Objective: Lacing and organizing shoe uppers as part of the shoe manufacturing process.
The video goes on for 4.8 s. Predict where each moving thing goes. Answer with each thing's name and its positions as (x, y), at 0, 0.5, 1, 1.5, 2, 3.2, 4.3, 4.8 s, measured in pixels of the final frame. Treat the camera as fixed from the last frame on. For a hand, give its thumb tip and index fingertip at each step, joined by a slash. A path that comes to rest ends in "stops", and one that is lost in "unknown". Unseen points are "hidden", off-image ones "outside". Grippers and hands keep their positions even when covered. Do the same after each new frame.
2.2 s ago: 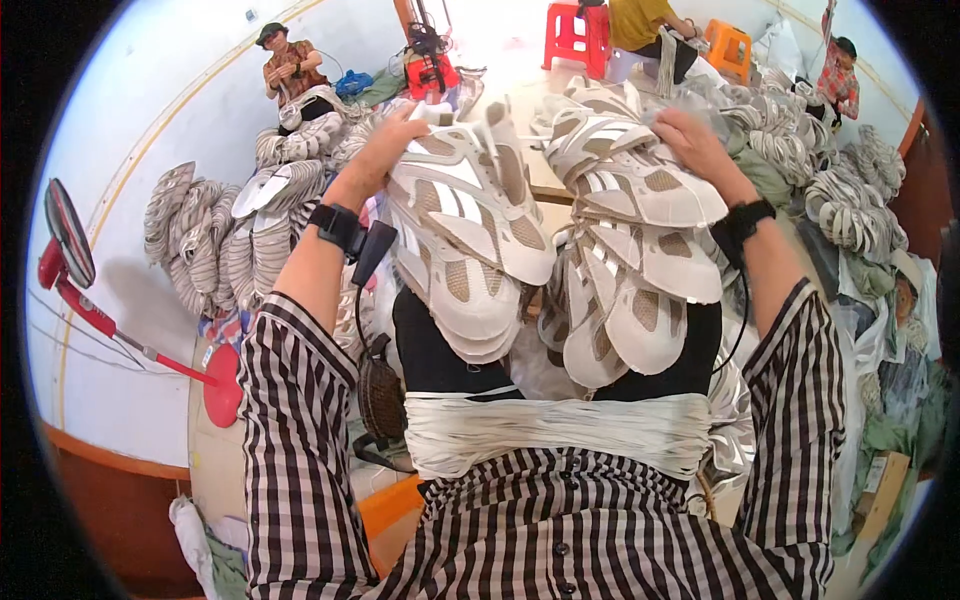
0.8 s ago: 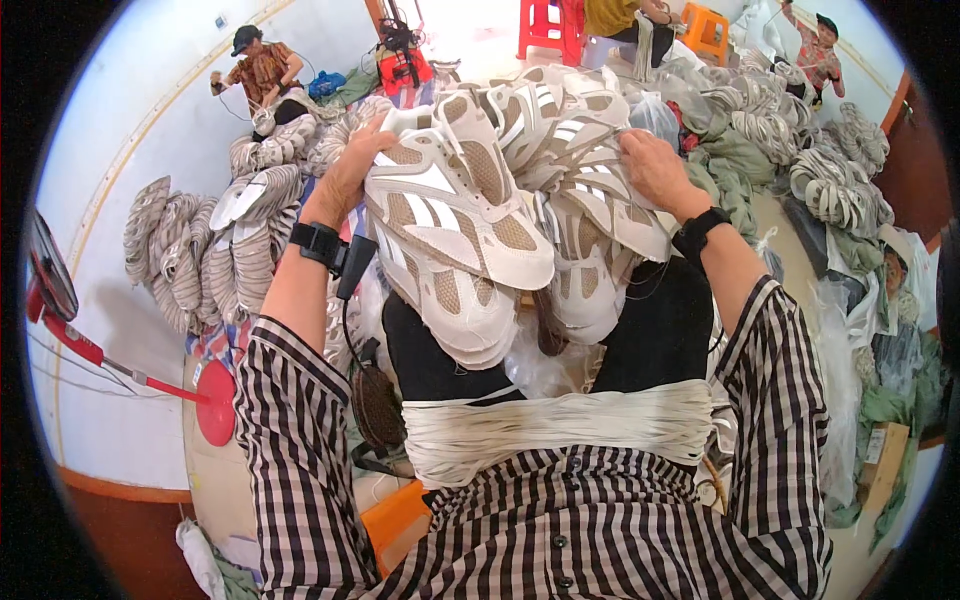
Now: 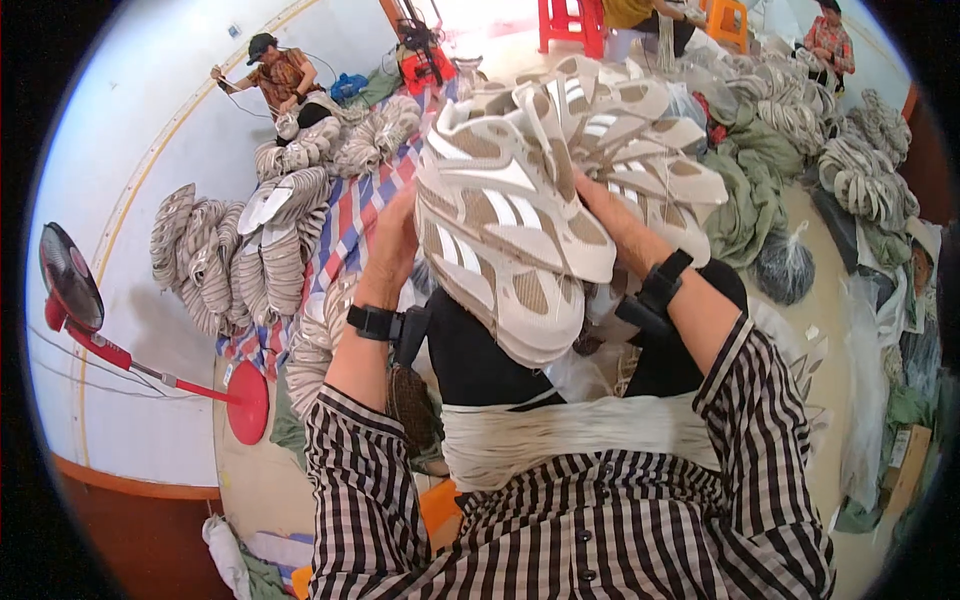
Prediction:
bundle of beige and white shoe uppers: (543, 195) (600, 226) (568, 238) (570, 260) (567, 259) (563, 250) (568, 264) (569, 261)
left hand: (413, 179)/(437, 165) (505, 194)/(524, 219) (480, 150)/(476, 136) (512, 242)/(495, 196) (506, 249)/(487, 207) (481, 261)/(485, 254) (500, 234)/(514, 197) (495, 228)/(502, 195)
right hand: (571, 165)/(539, 183) (657, 162)/(630, 164) (622, 195)/(602, 202) (608, 277)/(614, 263) (622, 206)/(612, 207) (543, 237)/(565, 245) (569, 273)/(593, 193) (556, 276)/(573, 209)

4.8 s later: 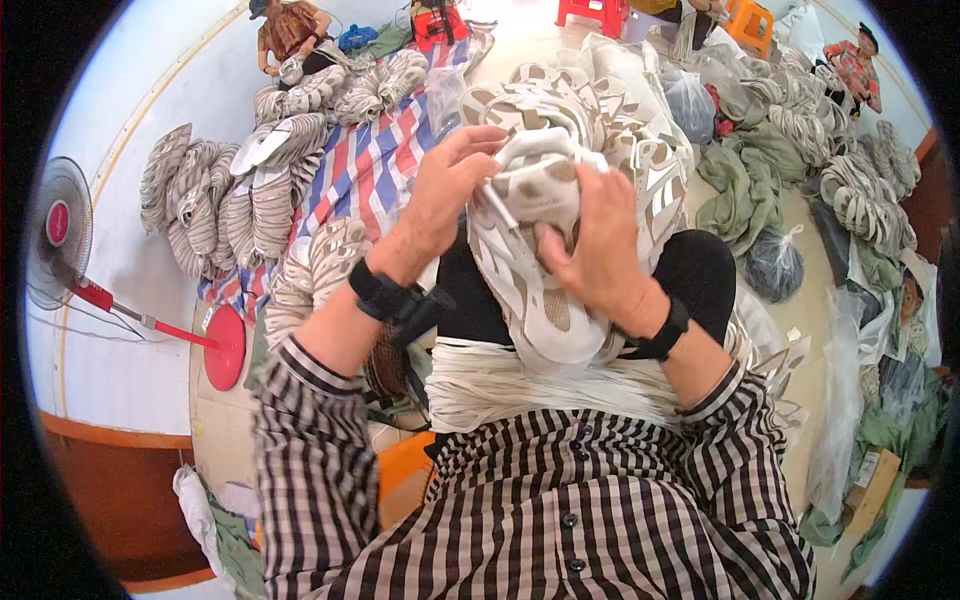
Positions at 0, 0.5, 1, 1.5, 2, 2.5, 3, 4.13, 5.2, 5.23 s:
left hand: (497, 168)/(506, 140) (502, 156)/(505, 158) (511, 178)/(498, 153) (527, 165)/(524, 147) (535, 161)/(526, 143) (602, 203)/(595, 151) (584, 188)/(597, 147) (595, 182)/(581, 157) (528, 161)/(524, 142) (524, 160)/(519, 140)
right hand: (552, 223)/(577, 158) (629, 155)/(622, 146) (561, 152)/(553, 170) (566, 124)/(544, 125) (554, 132)/(545, 147) (586, 162)/(556, 144) (581, 152)/(561, 148) (614, 158)/(589, 159) (573, 156)/(585, 150) (577, 157)/(588, 148)

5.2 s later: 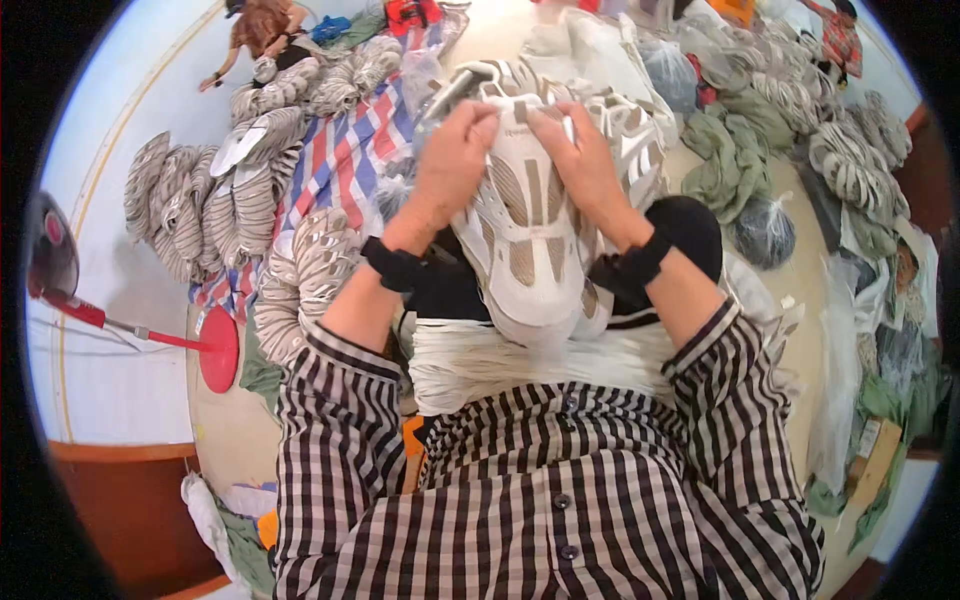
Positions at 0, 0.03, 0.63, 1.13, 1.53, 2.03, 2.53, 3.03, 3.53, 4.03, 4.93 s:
white flat shoelace: hidden hidden (634, 316) (595, 467) (569, 418) (472, 238) (577, 267) (646, 294) (680, 276) (636, 340) (582, 297)
left hand: (496, 129)/(492, 111) (492, 127)/(486, 108) (491, 362)/(504, 353) (585, 425)/(622, 406) (374, 382)/(392, 372) (125, 292)/(129, 284) (137, 351)/(137, 351) (196, 315)/(195, 307) (664, 326)/(668, 332) (629, 356)/(645, 361) (535, 335)/(557, 329)
right hand: (543, 121)/(558, 115) (548, 121)/(561, 113) (658, 317)/(659, 308) (650, 505)/(645, 497) (714, 432)/(706, 418) (829, 272)/(826, 253) (875, 226)/(873, 217) (821, 215)/(809, 231) (693, 259)/(703, 258) (693, 340)/(684, 297) (594, 271)/(586, 257)

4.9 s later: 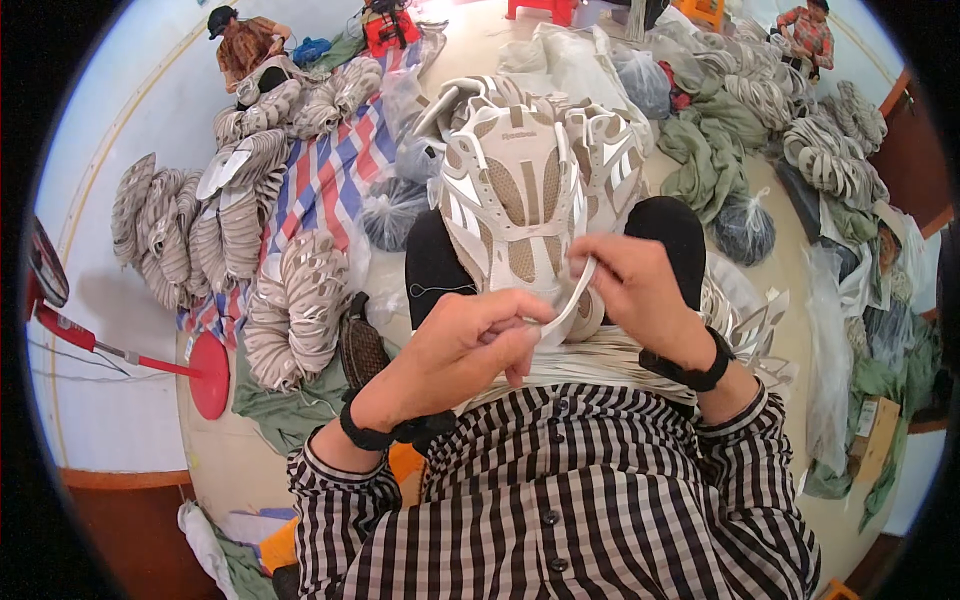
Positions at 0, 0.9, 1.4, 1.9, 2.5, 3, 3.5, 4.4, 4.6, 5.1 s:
white flat shoelace: (573, 297) (567, 288) (563, 288) (561, 290) (571, 287) (569, 280) (563, 282) (552, 270) (537, 223) (557, 264)
left hand: (532, 335)/(552, 329) (514, 205)/(472, 153) (510, 207)/(472, 156) (516, 211)/(476, 157) (515, 211)/(477, 159) (516, 212)/(480, 160) (510, 216)/(478, 166) (511, 226)/(503, 219) (404, 251)/(396, 247) (374, 284)/(371, 282)
right hand: (583, 273)/(574, 260) (559, 226)/(561, 216) (560, 227)/(556, 218) (561, 238)/(559, 230) (557, 232)/(559, 225) (572, 227)/(561, 211) (556, 225)/(551, 209) (546, 209)/(544, 211) (582, 188)/(558, 211) (541, 245)/(543, 247)

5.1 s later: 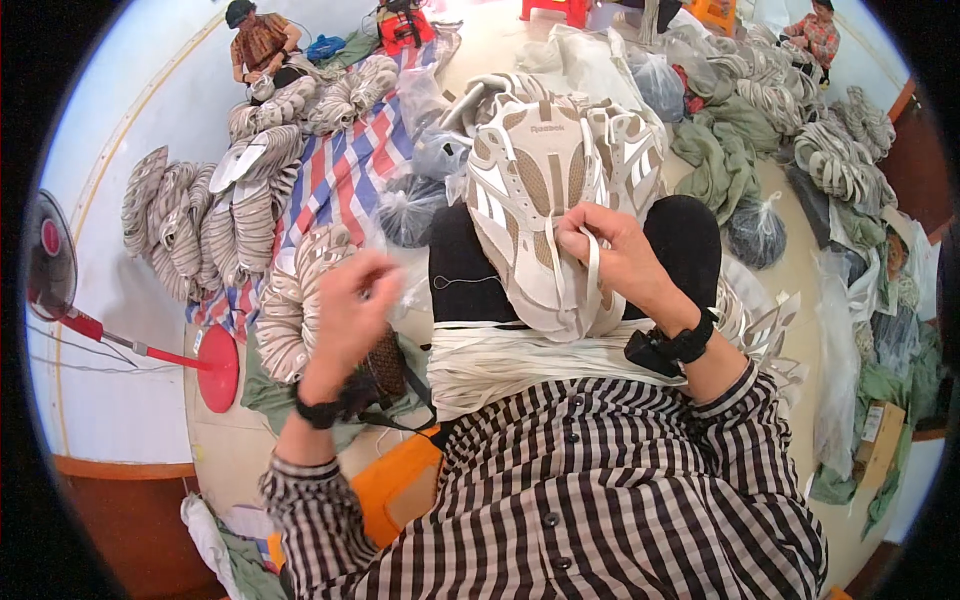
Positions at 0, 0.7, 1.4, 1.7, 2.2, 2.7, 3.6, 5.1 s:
white flat shoelace: (578, 258) (565, 247) (508, 249) (517, 240) (537, 222) (557, 212) (544, 216) (540, 207)
left hand: (395, 277)/(391, 276) (477, 258)/(473, 254) (307, 324)/(306, 312) (477, 267)/(476, 229) (453, 259)/(459, 241) (294, 316)/(298, 298) (233, 358)/(232, 359) (214, 487)/(220, 491)
right hand: (562, 239)/(564, 242) (764, 429)/(733, 424) (596, 288)/(600, 288) (560, 327)/(545, 307) (515, 391)/(498, 373) (887, 222)/(882, 207) (708, 210)/(699, 199) (690, 190)/(683, 181)

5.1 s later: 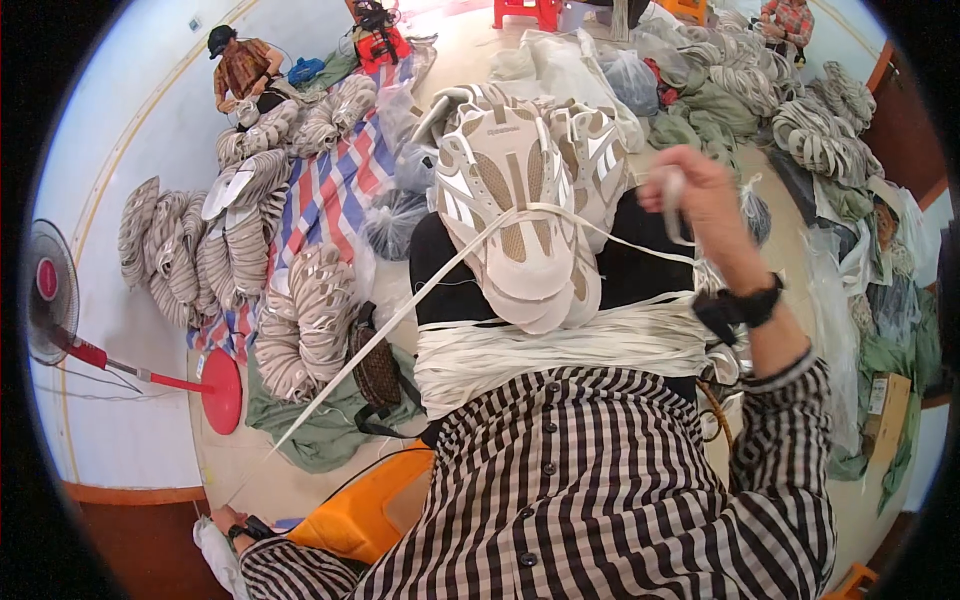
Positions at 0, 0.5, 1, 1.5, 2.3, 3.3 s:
left hand: (220, 497)/(227, 502) (212, 396)/(211, 390) (417, 239)/(416, 232) (474, 248)/(469, 245) (467, 266)/(456, 263) (500, 305)/(504, 311)
right hand: (655, 177)/(648, 169) (566, 211)/(568, 209) (573, 216)/(569, 208) (567, 218)/(563, 207) (597, 209)/(589, 180) (536, 302)/(535, 288)

